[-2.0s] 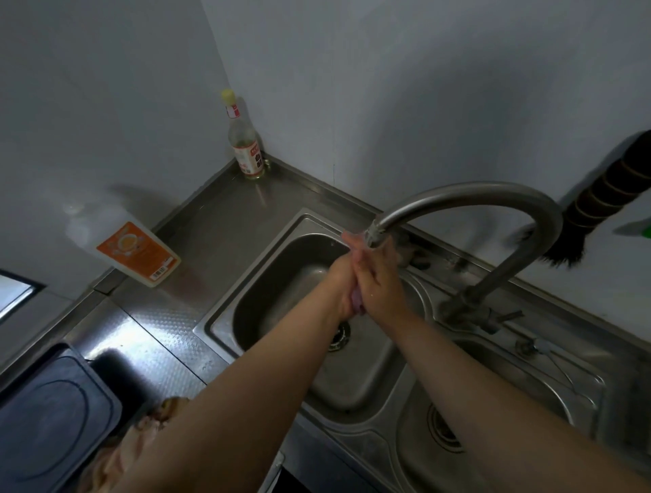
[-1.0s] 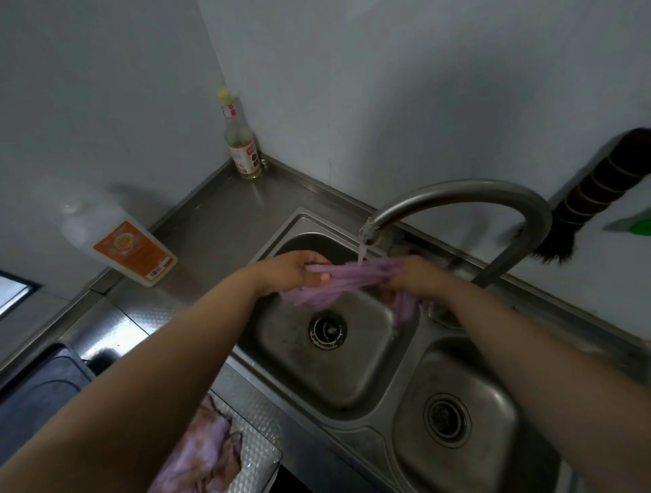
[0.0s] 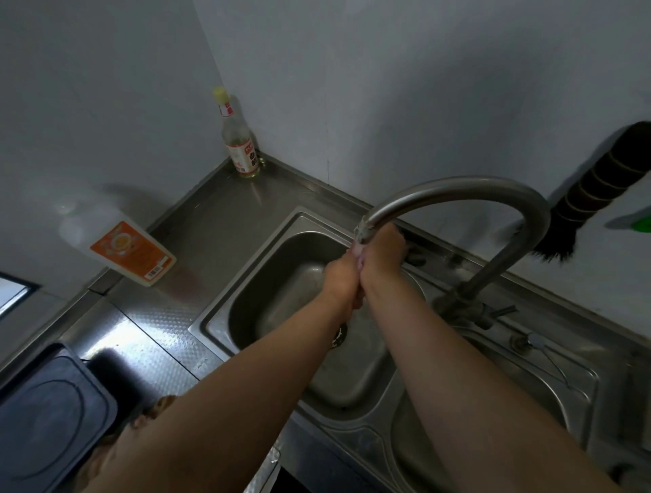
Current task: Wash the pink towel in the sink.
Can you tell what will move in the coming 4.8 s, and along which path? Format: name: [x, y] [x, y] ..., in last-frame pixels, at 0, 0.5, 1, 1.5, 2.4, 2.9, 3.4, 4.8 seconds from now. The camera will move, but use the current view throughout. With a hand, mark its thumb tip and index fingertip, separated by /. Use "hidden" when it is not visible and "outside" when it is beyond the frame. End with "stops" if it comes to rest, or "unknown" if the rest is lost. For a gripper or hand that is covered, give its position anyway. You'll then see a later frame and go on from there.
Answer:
clean pink towel: [359, 258] [409, 325] [429, 331] [372, 339] [341, 331] [364, 324] [330, 290] [361, 315]
left hand: [356, 246]/[362, 270] [385, 334]/[374, 301] [376, 329]/[368, 314] [347, 363]/[355, 375] [326, 357]/[329, 298] [357, 279]/[357, 271] [333, 327]/[325, 330] [370, 263]/[381, 246]
right hand: [363, 233]/[359, 233] [421, 360]/[434, 343] [447, 350]/[473, 324] [391, 297]/[403, 299] [349, 347]/[352, 311] [312, 332]/[344, 339] [341, 330]/[347, 274] [319, 302]/[350, 320]

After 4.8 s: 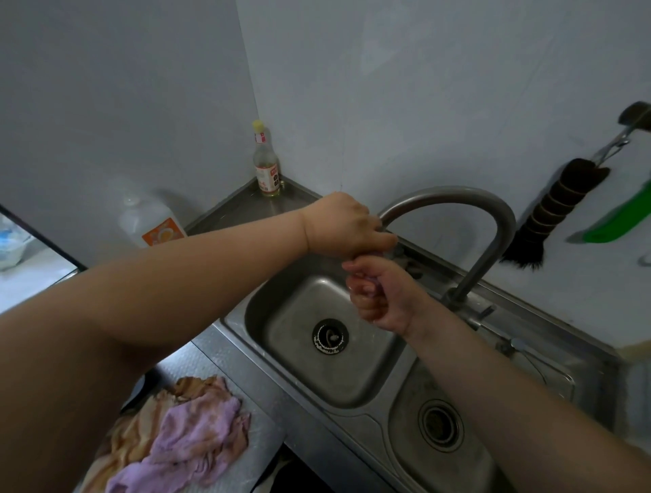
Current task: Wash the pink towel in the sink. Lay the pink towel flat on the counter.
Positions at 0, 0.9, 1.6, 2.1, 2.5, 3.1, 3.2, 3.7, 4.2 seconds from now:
clean pink towel: [373, 281] [349, 310] hidden hidden [361, 308] [359, 280] [354, 289] [319, 326] [156, 358]
left hand: [381, 244]/[389, 233] [380, 326]/[364, 329] [378, 269]/[391, 247] [376, 261]/[383, 246] [372, 270]/[383, 254] [357, 296]/[352, 279] [353, 277]/[353, 276] [277, 262]/[282, 272] [102, 280]/[104, 291]
right hand: [342, 269]/[366, 278] [348, 288]/[348, 280] [344, 290]/[356, 291] [340, 285]/[361, 287] [335, 301]/[355, 299] [356, 289]/[362, 264] [364, 280]/[364, 254] [321, 269]/[320, 285] [115, 343]/[172, 337]

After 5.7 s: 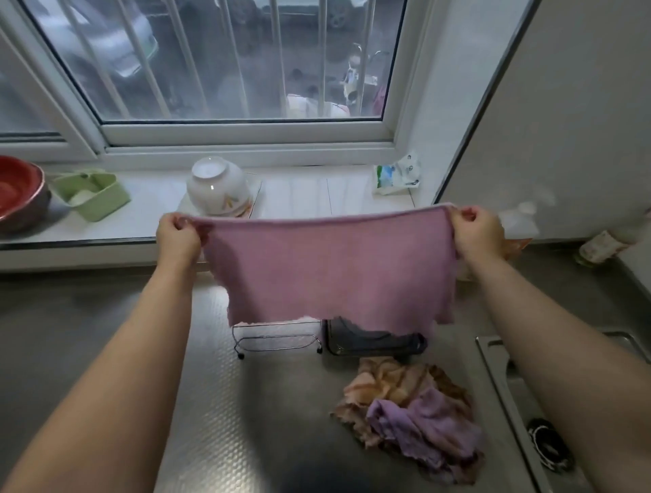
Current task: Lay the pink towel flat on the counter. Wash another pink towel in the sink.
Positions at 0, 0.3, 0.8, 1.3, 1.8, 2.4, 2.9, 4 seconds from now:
clean pink towel: [331, 270] [317, 228] [326, 309] [329, 310] [339, 309] [332, 311] [424, 324] [424, 324]
stained pink towel: [429, 427] [429, 427] [429, 427] [429, 427] [429, 427] [429, 427] [429, 427] [625, 468]
left hand: [183, 220]/[192, 219] [172, 225]/[180, 220] [192, 346]/[197, 348] [228, 318]/[229, 302] [317, 263]/[317, 264] [320, 267]/[317, 254] [363, 302]/[371, 299] outside
right hand: [448, 206]/[450, 219] [448, 210]/[450, 223] [436, 350]/[428, 350] [427, 334]/[421, 326] [374, 250]/[368, 250] [360, 262]/[358, 244] [420, 365]/[422, 368] outside

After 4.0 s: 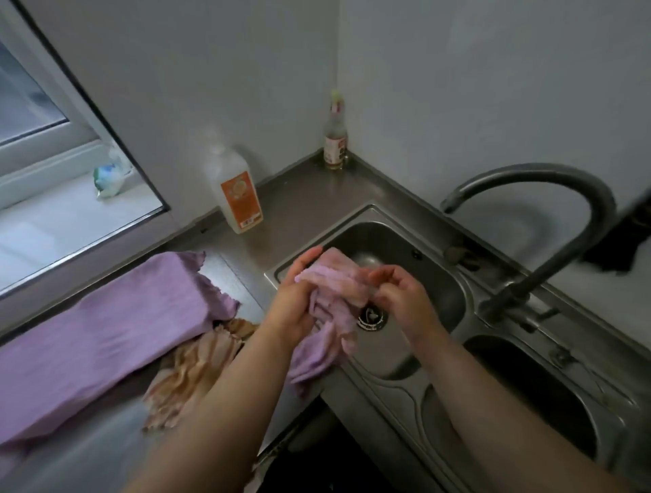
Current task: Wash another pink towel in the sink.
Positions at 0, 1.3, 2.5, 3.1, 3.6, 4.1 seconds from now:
stained pink towel: [328, 310] [226, 175] [377, 246] [431, 254] [435, 257] [422, 257]
metal faucet lever: [546, 315] [546, 315] [546, 315] [555, 302] [557, 311] [551, 306]
left hand: [324, 272]/[328, 254] [206, 148]/[209, 118] [357, 216]/[383, 242] [426, 253]/[427, 238] [429, 258]/[432, 238] [383, 229]/[389, 234]
right hand: [374, 287]/[370, 277] [233, 174]/[224, 157] [392, 254]/[383, 228] [552, 295]/[547, 300] [550, 296]/[567, 316] [467, 243]/[455, 244]

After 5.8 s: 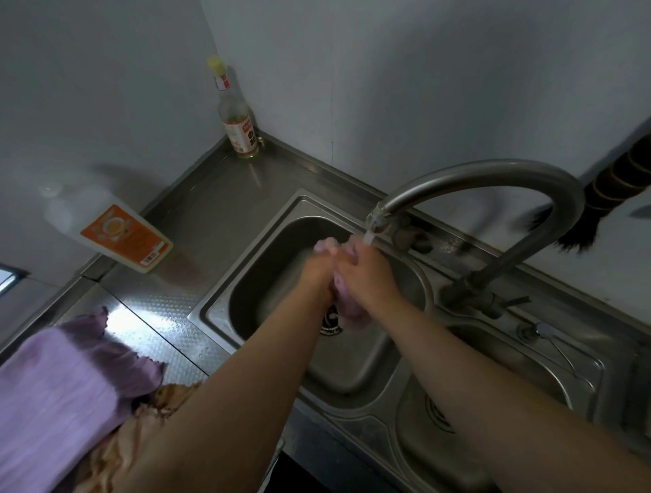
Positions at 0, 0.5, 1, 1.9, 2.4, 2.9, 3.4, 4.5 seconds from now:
stained pink towel: [345, 287] [351, 288] [361, 286] [357, 298] [355, 291] [341, 268] [346, 291] [347, 268]
left hand: [339, 242]/[351, 244] [353, 237]/[345, 236] [350, 235]/[361, 236] [355, 228]/[355, 235] [371, 246]/[373, 265] [321, 240]/[327, 237] [333, 228]/[339, 235] [331, 244]/[334, 243]
right hand: [334, 242]/[338, 255] [349, 230]/[343, 247] [355, 234]/[347, 249] [341, 226]/[338, 247] [359, 223]/[360, 235] [370, 244]/[357, 246] [340, 235]/[336, 254] [357, 263]/[361, 269]

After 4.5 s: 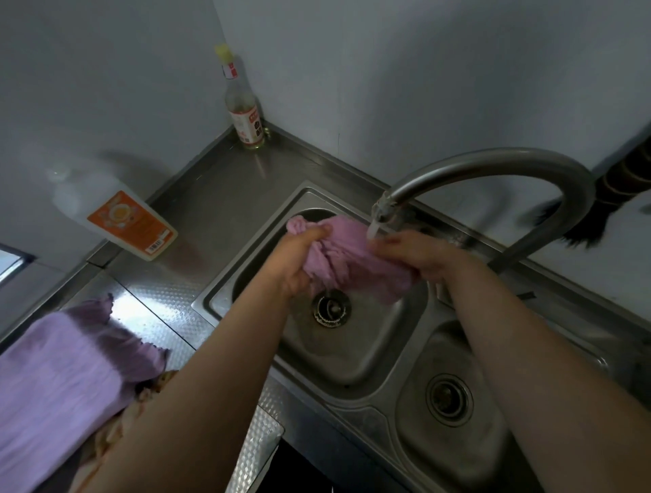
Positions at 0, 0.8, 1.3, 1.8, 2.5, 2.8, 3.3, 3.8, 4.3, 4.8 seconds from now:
stained pink towel: [351, 259] [358, 281] [343, 280] [349, 261] [344, 270] [337, 270] [341, 263] [346, 277] [335, 265] [351, 261]
left hand: [335, 234]/[338, 234] [357, 232]/[373, 242] [345, 224]/[357, 231] [340, 232]/[343, 240] [345, 217]/[347, 221] [341, 221]/[346, 228] [343, 250]/[343, 251] [345, 224]/[351, 231] [319, 220]/[359, 243] [343, 250]/[350, 250]
right hand: [362, 253]/[366, 260] [358, 222]/[354, 243] [338, 218]/[335, 250] [368, 254]/[374, 267] [346, 217]/[342, 240] [339, 217]/[335, 244] [377, 205]/[378, 210] [344, 222]/[341, 250] [342, 242]/[331, 241] [362, 226]/[359, 247]

